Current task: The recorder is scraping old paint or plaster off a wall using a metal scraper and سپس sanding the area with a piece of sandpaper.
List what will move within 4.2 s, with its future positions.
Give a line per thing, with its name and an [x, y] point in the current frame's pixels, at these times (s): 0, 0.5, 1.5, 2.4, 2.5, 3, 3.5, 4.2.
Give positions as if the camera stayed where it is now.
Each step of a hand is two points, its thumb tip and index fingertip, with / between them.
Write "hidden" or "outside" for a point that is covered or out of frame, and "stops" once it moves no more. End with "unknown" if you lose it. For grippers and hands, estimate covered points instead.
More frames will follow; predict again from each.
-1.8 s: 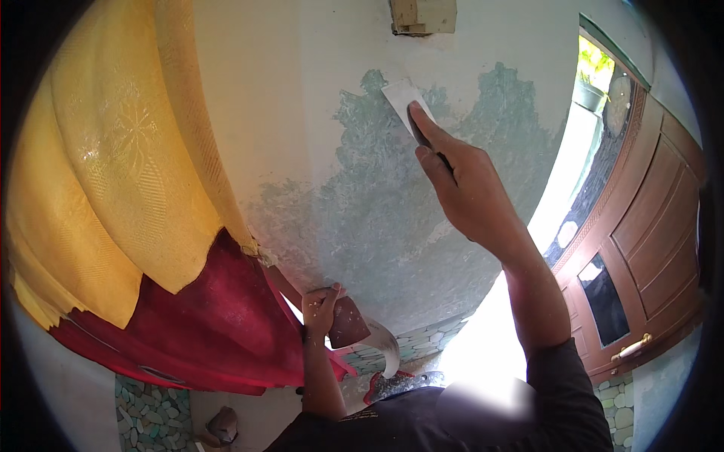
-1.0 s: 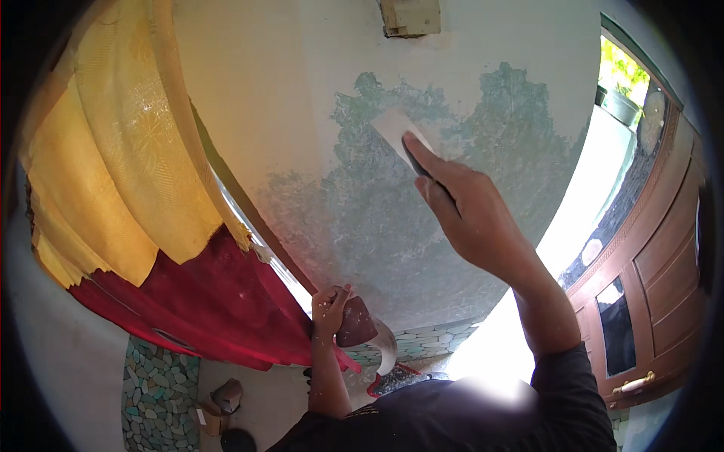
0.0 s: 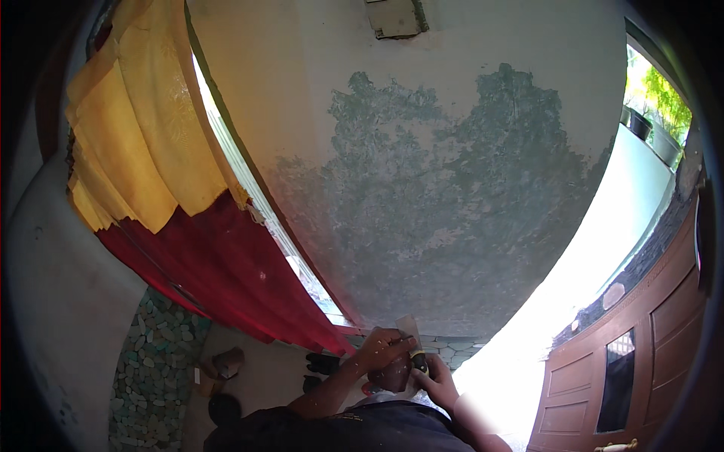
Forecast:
metal scraper with black and yellow handle: [416, 354] [457, 334] [444, 155] [403, 110] [407, 117] [393, 113] [418, 126] [379, 111]
reddish-brown sandpaper strip: [391, 371] [380, 367] [343, 302] stops
left hand: [413, 341]/[404, 349] [392, 337]/[391, 336] [352, 263]/[347, 274] stops
right hand: [414, 372]/[417, 360] [464, 365]/[477, 349] [525, 138]/[507, 158] [459, 70]/[458, 98] [467, 80]/[462, 109] [452, 69]/[444, 97] [475, 89]/[467, 121] [447, 67]/[435, 104]

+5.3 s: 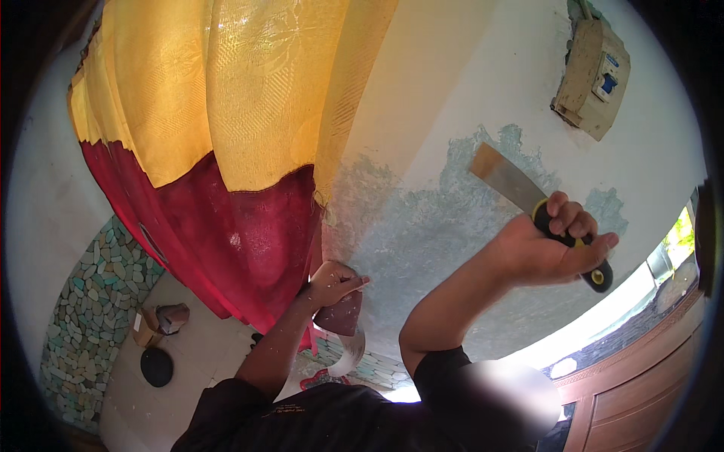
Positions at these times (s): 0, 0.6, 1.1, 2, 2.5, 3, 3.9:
metal scraper with black and yellow handle: [541, 210] [537, 213] [541, 208] [539, 191] [549, 204] [553, 215] [445, 379]
right hand: [619, 242]/[584, 244] [613, 257]/[577, 257] [619, 260]/[579, 255] [613, 236]/[577, 227] [617, 244]/[587, 235] [625, 268]/[592, 258] [437, 370]/[446, 372]

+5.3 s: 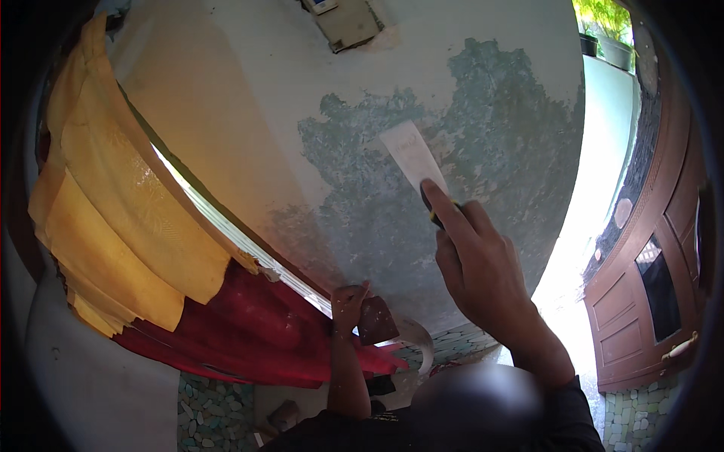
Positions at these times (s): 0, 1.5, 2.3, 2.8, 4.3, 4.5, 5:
metal scraper with black and yellow handle: [436, 199] [403, 173] [400, 162] [402, 160] [414, 172] [398, 155] [398, 148]
right hand: [452, 241]/[438, 190] [410, 201]/[404, 161] [408, 190]/[401, 152] [410, 189]/[403, 149] [418, 197]/[412, 156] [409, 182]/[400, 144] [410, 180]/[402, 139]

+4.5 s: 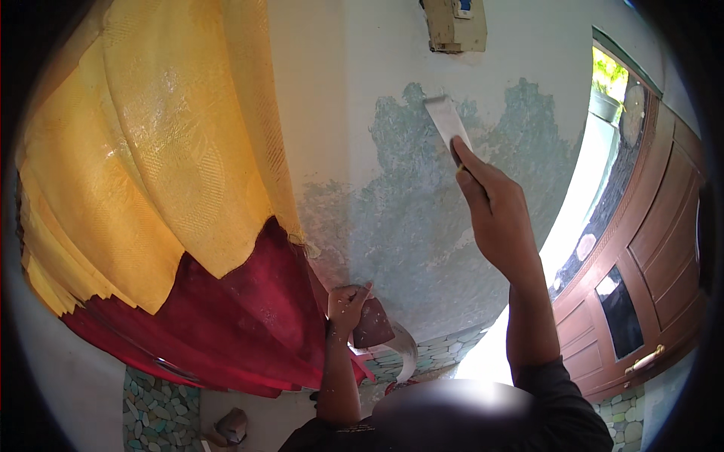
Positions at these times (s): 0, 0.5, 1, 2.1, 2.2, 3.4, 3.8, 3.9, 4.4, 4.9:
metal scraper with black and yellow handle: [458, 153] [458, 147] [473, 352] [517, 323] [534, 311] [566, 192] [567, 195] [565, 193] [555, 166] [557, 178]
reddish-brown sandpaper strip: [377, 325] [380, 322] [406, 356] [464, 370] [459, 370] [398, 319] [410, 315] [409, 314] [415, 317] [418, 318]
left hand: [370, 284]/[370, 294] [370, 283]/[369, 293] [404, 332]/[400, 338] [454, 346]/[453, 350] [447, 344]/[446, 345] [374, 279]/[375, 292] [385, 272]/[386, 290] [384, 271]/[387, 290] [397, 273]/[397, 291] [403, 274]/[403, 291]
right hand: [466, 177]/[460, 144] [465, 176]/[461, 140] [472, 360]/[470, 337] [516, 335]/[515, 312] [531, 319]/[531, 294] [564, 208]/[569, 177] [563, 206]/[567, 174] [562, 205]/[566, 173] [552, 178]/[558, 148] [552, 165]/[557, 136]

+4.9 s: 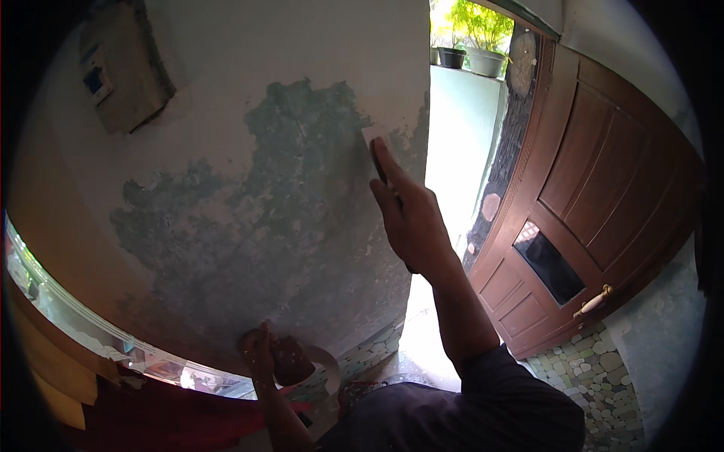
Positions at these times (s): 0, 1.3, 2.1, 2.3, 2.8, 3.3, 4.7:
metal scraper with black and yellow handle: [387, 190] [400, 156] [412, 180] [410, 170] [408, 187] [400, 160] [395, 160]
reddish-brown sandpaper strip: [295, 362] [278, 379] stops
left hand: [265, 324]/[272, 338] [252, 342]/[256, 355] [255, 343]/[258, 357] stops
right hand: [375, 176]/[381, 132] [383, 147]/[396, 111] [395, 161]/[404, 126] [394, 155]/[404, 119] [392, 165]/[399, 126] [379, 145]/[389, 109] [374, 133]/[384, 96]

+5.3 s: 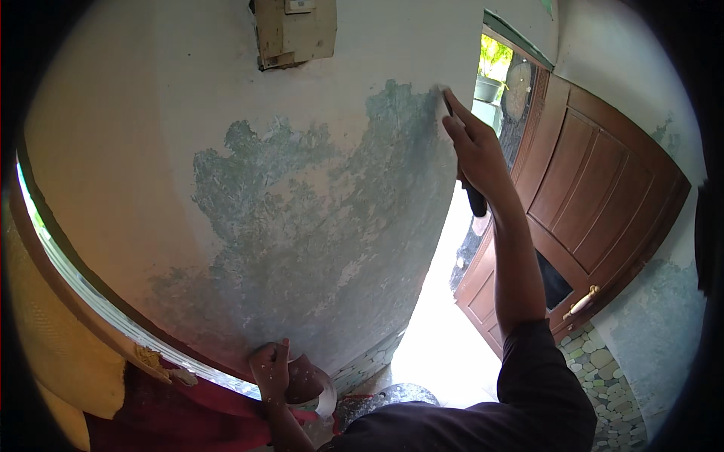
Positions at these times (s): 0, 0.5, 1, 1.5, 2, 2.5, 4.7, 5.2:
metal scraper with black and yellow handle: [458, 145] [452, 154] [445, 143] [452, 153] [454, 254] [424, 373] [444, 129] [448, 132]
reddish-brown sandpaper strip: [307, 380] [308, 380] [307, 379] [306, 380] [304, 379] [317, 370] [326, 358] [326, 359]
left hand: [284, 343]/[283, 357] [286, 342]/[285, 356] [286, 341]/[284, 355] [283, 342]/[284, 357] [279, 341]/[280, 358] [295, 329]/[296, 347] [304, 319]/[305, 336] [305, 320]/[306, 336]
right hand: [447, 125]/[448, 101] [443, 133]/[445, 106] [433, 127]/[430, 99] [440, 132]/[440, 104] [444, 241]/[447, 224] [424, 382]/[422, 365] [445, 147]/[441, 117] [451, 140]/[447, 111]

